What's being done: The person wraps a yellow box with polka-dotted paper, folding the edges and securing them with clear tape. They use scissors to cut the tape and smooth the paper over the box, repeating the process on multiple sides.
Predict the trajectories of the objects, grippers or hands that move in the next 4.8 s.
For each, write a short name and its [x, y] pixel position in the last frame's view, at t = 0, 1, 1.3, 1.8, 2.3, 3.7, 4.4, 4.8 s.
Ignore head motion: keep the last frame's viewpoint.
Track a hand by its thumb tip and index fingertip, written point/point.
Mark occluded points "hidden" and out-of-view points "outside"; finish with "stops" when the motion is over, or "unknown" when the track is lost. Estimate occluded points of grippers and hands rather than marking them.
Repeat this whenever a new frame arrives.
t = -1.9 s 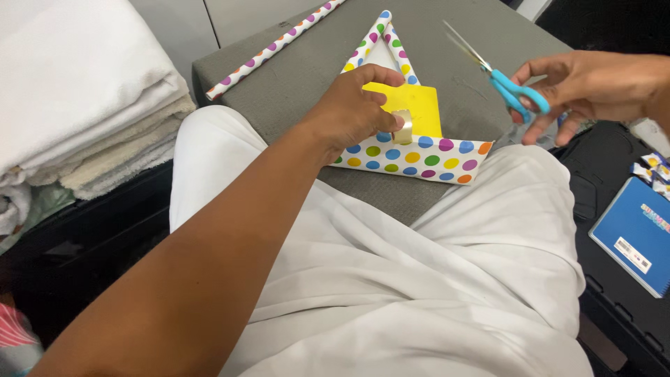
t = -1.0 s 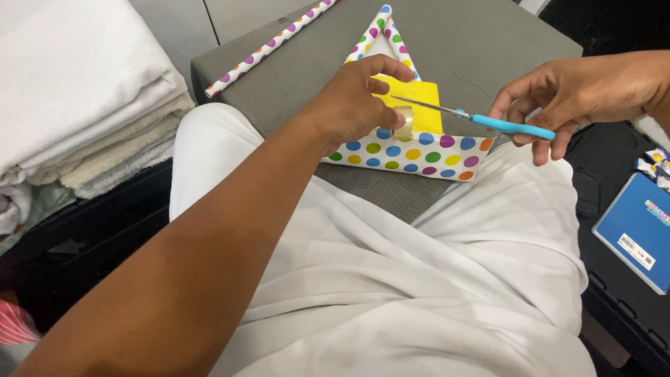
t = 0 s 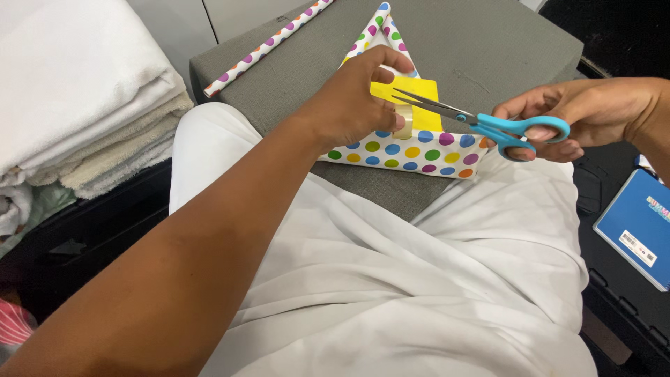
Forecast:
blue-handled scissors: [482, 123] [510, 64] [509, 49] [471, 93] [447, 124] stops
roll of clear tape: [402, 121] [433, 54] [466, 34] [460, 63] [418, 59] stops
polka-dot wrapping paper: [403, 151] [403, 151] [403, 151] [403, 151] [403, 151] [382, 148] stops
left hand: [398, 129]/[409, 73] [400, 108]/[373, 9] [389, 97]/[358, 21] [381, 101]/[352, 29] [368, 72]/[380, 50] [339, 119]/[328, 127] stops
right hand: [524, 139]/[507, 147] [572, 65]/[510, 106] [533, 56]/[499, 80] [479, 115]/[479, 107] [466, 76]/[469, 75] [361, 102]/[371, 114] [354, 110]/[362, 117] [351, 109]/[364, 119]

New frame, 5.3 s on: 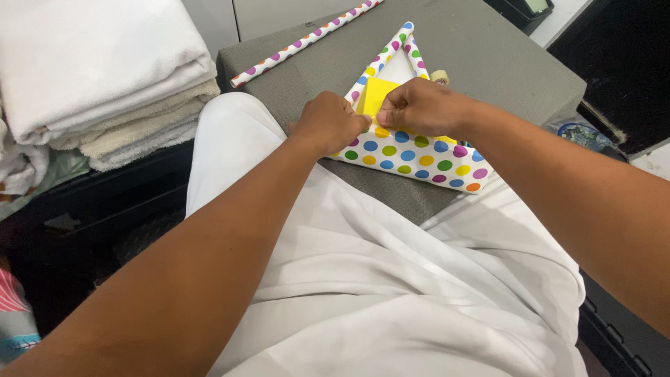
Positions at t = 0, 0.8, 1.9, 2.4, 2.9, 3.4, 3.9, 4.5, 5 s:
left hand: [370, 124]/[349, 136] [364, 130]/[348, 136] [375, 127]/[347, 134] [364, 124]/[341, 134] [360, 122]/[347, 135] [352, 120]/[343, 135] [353, 124]/[349, 135] [358, 117]/[351, 128] [356, 118]/[356, 123]
right hand: [375, 117]/[386, 129] [377, 120]/[398, 132] [377, 125]/[400, 110] [381, 132]/[398, 108] [377, 128]/[397, 108] [365, 122]/[396, 113] [365, 117]/[397, 110] [373, 113]/[396, 101] [383, 125]/[404, 107]

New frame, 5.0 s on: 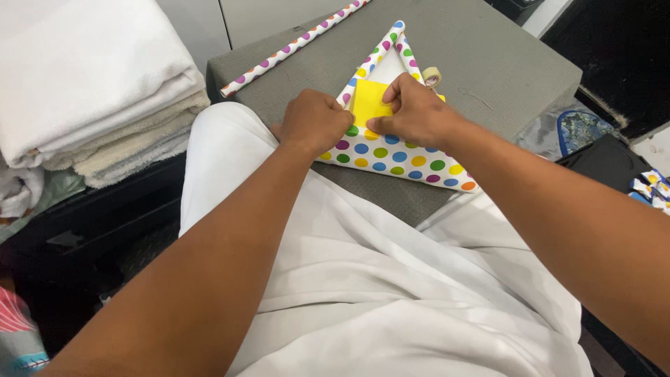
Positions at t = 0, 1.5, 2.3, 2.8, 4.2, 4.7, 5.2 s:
blue-handled scissors: hidden [452, 122] [452, 122] [452, 122] [452, 122] [456, 116] [494, 72]
roll of clear tape: [431, 76] [431, 76] [431, 76] [431, 76] [429, 80] [460, 61] [463, 55]
left hand: [345, 121]/[345, 126] [367, 136]/[351, 108] [366, 135]/[347, 107] [363, 135]/[345, 108] [362, 136]/[344, 106] [362, 138]/[343, 108] [404, 71]/[386, 58]
right hand: [373, 127]/[393, 107] [418, 95]/[410, 82] [435, 103]/[433, 90] [427, 105]/[425, 89] [429, 101]/[437, 72] [461, 63]/[467, 55] [516, 2]/[510, 25]

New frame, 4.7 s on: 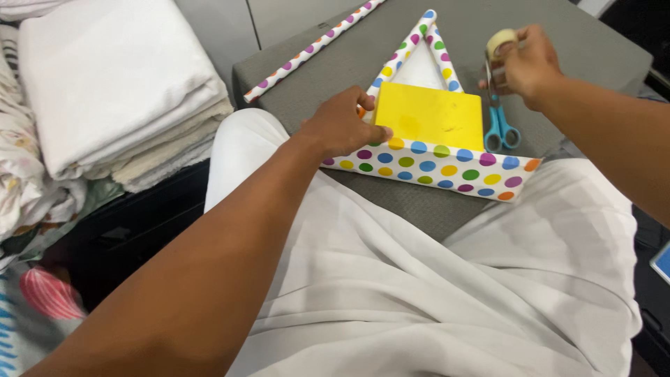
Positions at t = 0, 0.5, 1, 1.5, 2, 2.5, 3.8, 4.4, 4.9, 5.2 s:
blue-handled scissors: [495, 109] [541, 60] [510, 100] [499, 128] [471, 129] [501, 140] [495, 197] [475, 212] [493, 192] [515, 180]
roll of clear tape: [502, 45] [505, 40] [510, 33] [518, 19] [482, 41] [452, 59] [425, 143] [432, 163] [441, 152] [448, 143]
left hand: [388, 138]/[368, 106] [433, 66]/[413, 52] unknown
right hand: [503, 47]/[511, 38] outside/[564, 1] outside outside/[491, 12] [485, 54]/[462, 71] [477, 79]/[446, 99] [441, 143]/[442, 144] [419, 167]/[427, 179] [437, 163]/[444, 177] [457, 144]/[466, 151]

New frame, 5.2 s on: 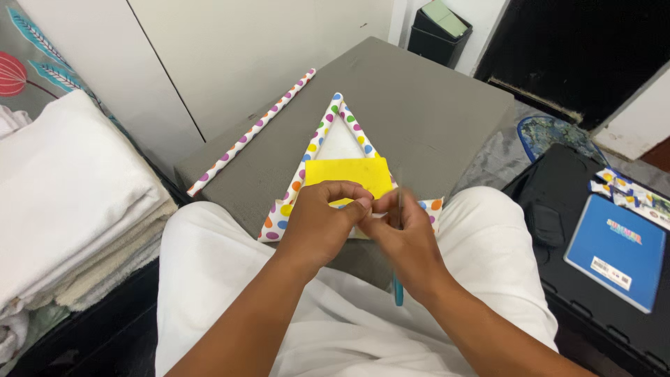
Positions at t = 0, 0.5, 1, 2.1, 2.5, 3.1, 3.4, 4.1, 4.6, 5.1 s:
blue-handled scissors: [399, 243] [383, 211] [383, 207] [390, 202] [385, 200] [379, 212] [378, 207] [385, 210] [392, 220] [414, 277]
roll of clear tape: [358, 214] [363, 204] [358, 192] [365, 188] [354, 170] [348, 183] [348, 177] [353, 178] [360, 187] [368, 185]
left hand: [366, 205]/[365, 204] [357, 179]/[362, 184] [346, 158]/[354, 161] [353, 163]/[359, 165] [347, 144]/[351, 149] [336, 166]/[343, 153] [340, 179]/[348, 145] [356, 174]/[355, 145] [362, 185]/[362, 162] [368, 183]/[361, 155]
right hand: [364, 214]/[375, 217] [369, 187]/[361, 195] [356, 172]/[352, 174] [363, 164]/[362, 174] [352, 171]/[353, 180] [343, 175]/[348, 200] [342, 169]/[348, 194] [359, 169]/[357, 189] [366, 177]/[366, 198] [390, 256]/[384, 248]

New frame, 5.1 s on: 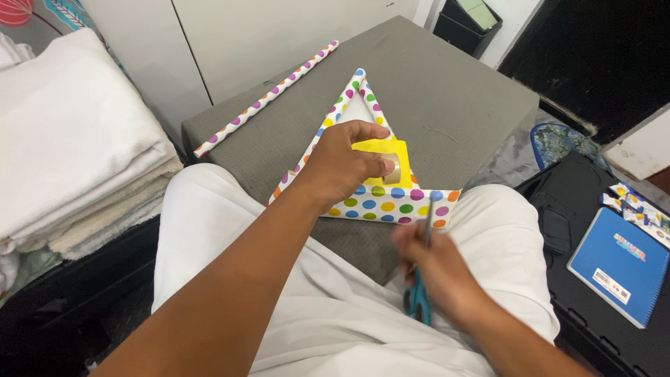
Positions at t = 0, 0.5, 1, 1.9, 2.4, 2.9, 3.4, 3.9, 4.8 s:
blue-handled scissors: [422, 267] [392, 236] [423, 167] [426, 165] [427, 162] [429, 159] [456, 148] [437, 163] [435, 162]
roll of clear tape: [390, 169] [370, 156] [354, 145] [365, 169] [369, 170] [370, 171] [370, 166] [377, 177] [387, 173]
left hand: [392, 166]/[386, 136] [372, 152]/[364, 122] [355, 143]/[345, 118] [366, 170]/[368, 139] [372, 173]/[378, 141] [373, 174]/[375, 132] [371, 165]/[351, 102] [376, 180]/[357, 103] [390, 175]/[368, 96]
right hand: [401, 244]/[395, 236] [393, 253]/[392, 265] [452, 164]/[417, 178] [451, 199]/[449, 175] [454, 192]/[446, 175] [458, 185]/[452, 176] [465, 174]/[475, 161] [448, 184]/[457, 185] [431, 146]/[433, 150]

